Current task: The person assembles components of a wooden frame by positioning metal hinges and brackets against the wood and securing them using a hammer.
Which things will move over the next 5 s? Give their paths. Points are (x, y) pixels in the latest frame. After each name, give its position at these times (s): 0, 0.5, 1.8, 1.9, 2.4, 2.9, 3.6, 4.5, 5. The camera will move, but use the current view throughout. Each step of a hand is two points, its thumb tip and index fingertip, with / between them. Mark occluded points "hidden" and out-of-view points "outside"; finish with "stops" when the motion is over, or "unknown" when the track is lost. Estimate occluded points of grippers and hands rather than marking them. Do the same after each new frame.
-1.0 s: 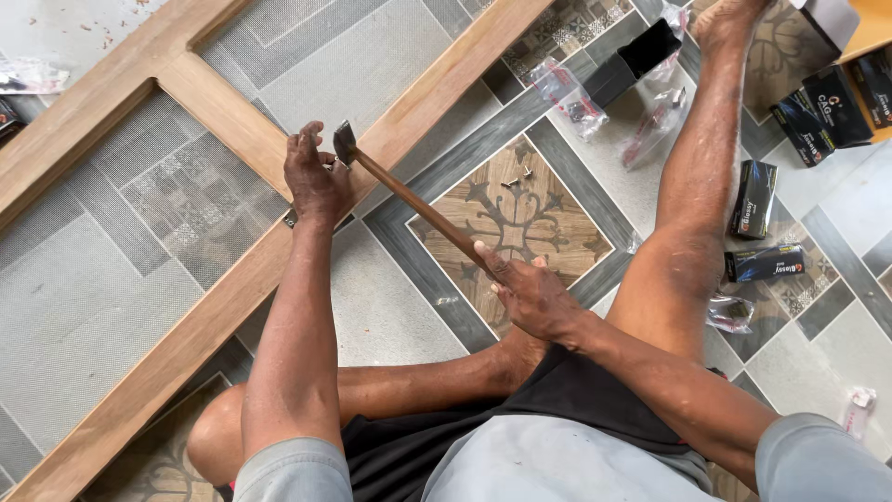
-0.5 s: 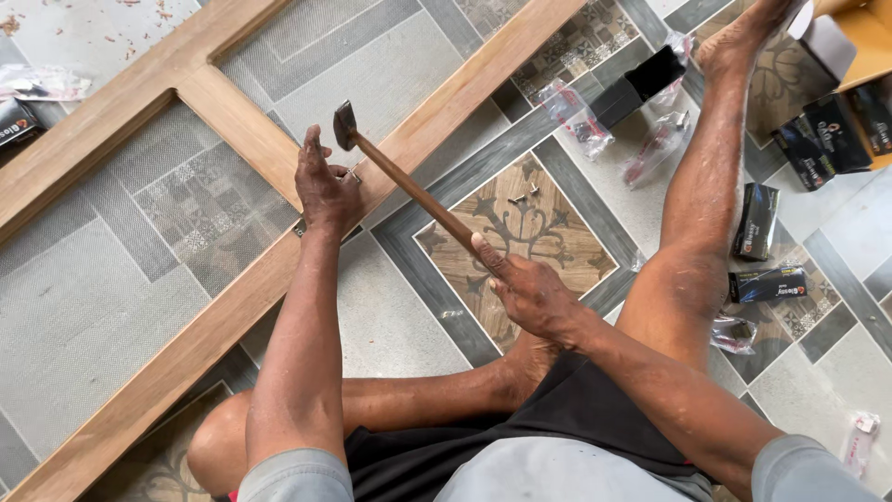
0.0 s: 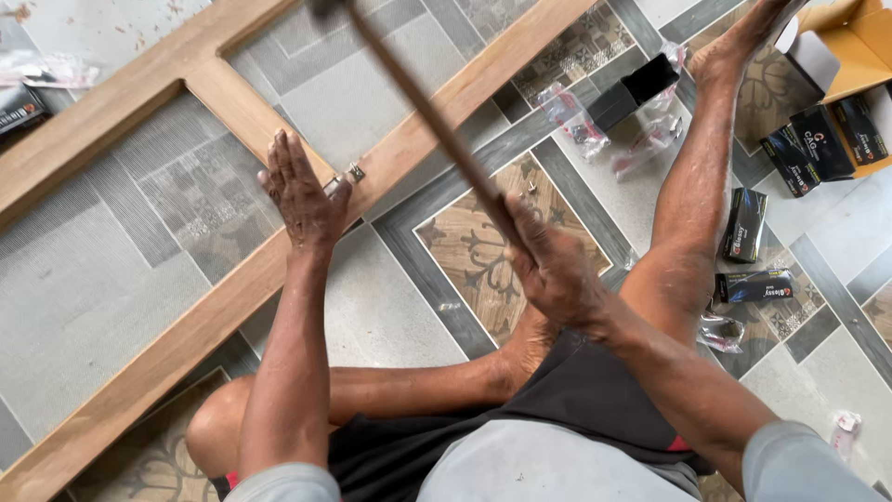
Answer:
wooden-handled hammer: (440, 128) (452, 129) (439, 199) (437, 140) (482, 255) (509, 299) (485, 313) (492, 317) (482, 309)
small metal screw: hidden hidden hidden hidden hidden hidden hidden (342, 259) (250, 205)
left hand: (338, 179)/(296, 132) (364, 205)/(302, 162) (366, 217)/(304, 162) (366, 215)/(303, 161) (365, 214)/(307, 157) (384, 261)/(376, 239) (406, 259)/(408, 241) (341, 241)/(346, 237) (253, 205)/(229, 193)
right hand: (507, 259)/(503, 204) (487, 258)/(498, 209) (486, 278)/(482, 224) (490, 268)/(499, 221) (515, 303)/(510, 249) (536, 310)/(532, 284) (470, 219)/(466, 221) (447, 269)/(448, 255) (490, 335)/(482, 300)

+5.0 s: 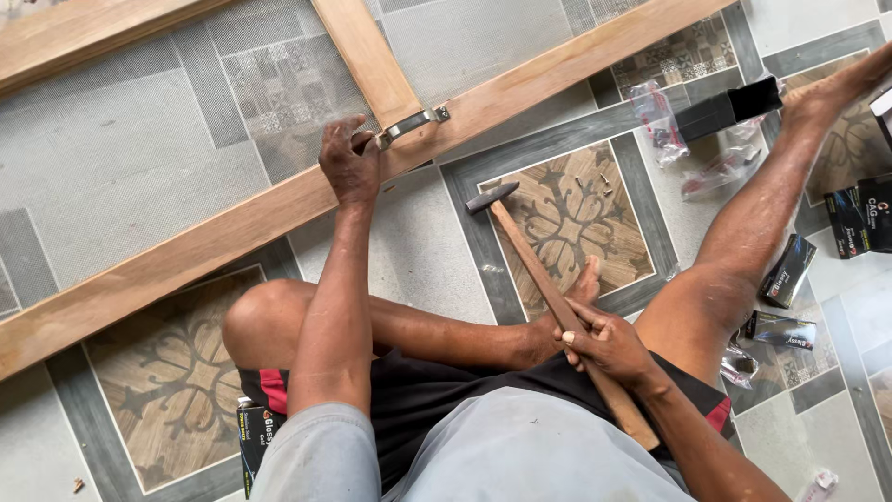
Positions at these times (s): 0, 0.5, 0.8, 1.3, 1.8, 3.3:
wooden-handled hammer: (562, 310) (471, 230) (452, 222) (457, 225) (440, 206) (437, 237)
left hand: (377, 138)/(364, 118) (373, 142)/(344, 102) (369, 142)/(334, 100) (372, 139)/(330, 102) (325, 160)/(291, 119) (331, 157)/(299, 116)
right hand: (565, 335)/(558, 302) (507, 295)/(505, 237) (483, 273)/(474, 223) (485, 270)/(472, 217) (486, 247)/(489, 199) (474, 281)/(464, 234)

